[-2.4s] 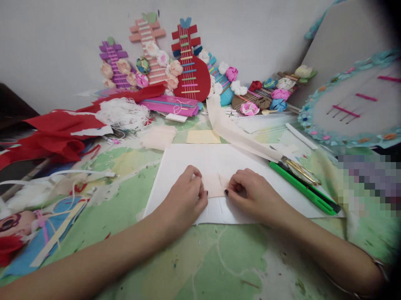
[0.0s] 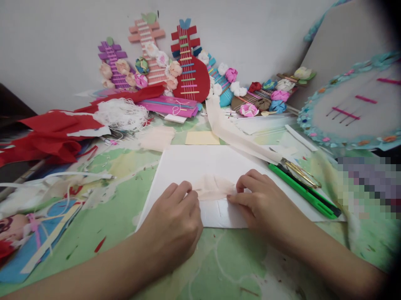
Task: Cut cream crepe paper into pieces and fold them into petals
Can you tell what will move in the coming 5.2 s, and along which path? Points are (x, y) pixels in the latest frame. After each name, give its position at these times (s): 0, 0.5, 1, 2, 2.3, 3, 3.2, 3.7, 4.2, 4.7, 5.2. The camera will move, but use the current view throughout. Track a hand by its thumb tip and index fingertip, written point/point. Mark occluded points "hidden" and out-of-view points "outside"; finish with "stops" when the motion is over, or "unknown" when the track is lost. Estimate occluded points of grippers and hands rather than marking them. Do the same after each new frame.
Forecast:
left hand: (198, 214)/(195, 217) (199, 198)/(205, 195) (206, 210)/(215, 193) (199, 189)/(203, 193) (200, 191)/(204, 195) (202, 191)/(205, 196) (201, 191)/(203, 195) (200, 193)/(205, 198) (197, 192)/(203, 196) (201, 188)/(200, 195) (200, 190)/(199, 195)
right hand: (237, 199)/(229, 206) (238, 192)/(230, 200) (233, 198)/(221, 193) (228, 190)/(221, 197) (224, 197)/(218, 197) (226, 199)/(221, 192) (225, 193)/(219, 192) (234, 190)/(228, 194) stops

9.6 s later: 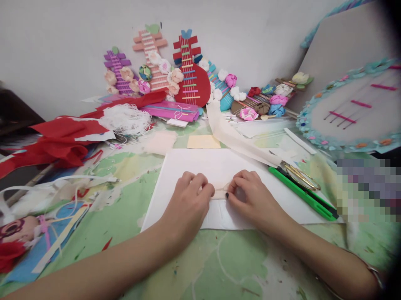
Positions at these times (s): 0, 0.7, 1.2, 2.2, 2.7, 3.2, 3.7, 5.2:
cream crepe paper piece: (218, 193) (213, 189) (215, 191) (217, 191) (221, 189) (222, 191) (225, 187) (229, 191)
left hand: (205, 193)/(209, 198) (208, 212)/(219, 197) (202, 213)/(208, 201) (213, 201)/(208, 197) (226, 198)/(218, 195) (226, 193)/(219, 197) (224, 193)/(222, 192) (213, 192)/(219, 185)
right hand: (231, 193)/(231, 197) (231, 193)/(222, 197) (237, 196)/(226, 204) (226, 198)/(224, 198) (226, 202)/(226, 195) (227, 200)/(225, 193) (235, 192)/(233, 187) (248, 195)/(242, 191)

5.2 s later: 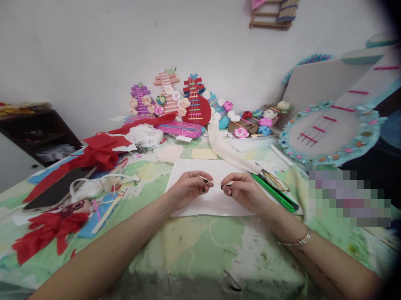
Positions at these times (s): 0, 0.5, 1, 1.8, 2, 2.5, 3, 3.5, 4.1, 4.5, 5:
left hand: (207, 184)/(211, 181) (210, 178)/(205, 170) (216, 194)/(213, 171) (220, 186)/(218, 185) (220, 186)/(218, 186) (218, 185)/(215, 185) (218, 188)/(216, 186) (220, 190)/(218, 187) (219, 191)/(219, 191) (216, 187)/(213, 185) (213, 185)/(210, 182)
right hand: (229, 187)/(225, 184) (223, 192)/(213, 186) (215, 193)/(215, 182) (223, 183)/(221, 181) (222, 183)/(222, 181) (222, 183)/(223, 182) (223, 186)/(222, 180) (222, 188)/(219, 186) (223, 188)/(221, 188) (228, 181)/(225, 183) (229, 180)/(226, 182)

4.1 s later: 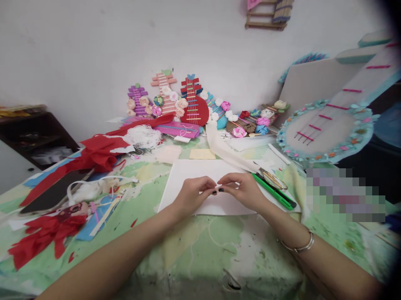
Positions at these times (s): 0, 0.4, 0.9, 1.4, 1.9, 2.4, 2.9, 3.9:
left hand: (217, 190)/(217, 190) (214, 186)/(212, 184) (212, 185)/(208, 181) (210, 186)/(206, 182) (214, 184)/(209, 184) (213, 183)/(207, 178) (214, 184)/(206, 185) (214, 189)/(214, 189)
right hand: (221, 187)/(219, 188) (227, 180)/(224, 183) (227, 179)/(224, 182) (226, 181)/(224, 183) (226, 179)/(225, 181) (225, 179)/(224, 181) (223, 183)/(222, 184) (223, 187)/(220, 188)

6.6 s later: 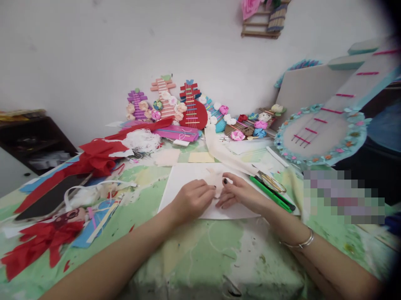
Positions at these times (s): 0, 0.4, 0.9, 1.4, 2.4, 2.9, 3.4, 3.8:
cream crepe paper piece: (215, 184) (217, 182) (204, 189) (204, 193) (187, 202) stops
gold-handled scissors: (268, 181) (268, 181) (268, 181) (258, 185) (227, 200) stops
left hand: (213, 196)/(216, 198) (218, 190)/(212, 176) (207, 180)/(205, 180) (208, 183)/(208, 181) (200, 186)/(195, 186) stops
right hand: (220, 181)/(216, 178) (218, 190)/(217, 176) (262, 169)/(263, 167) unknown

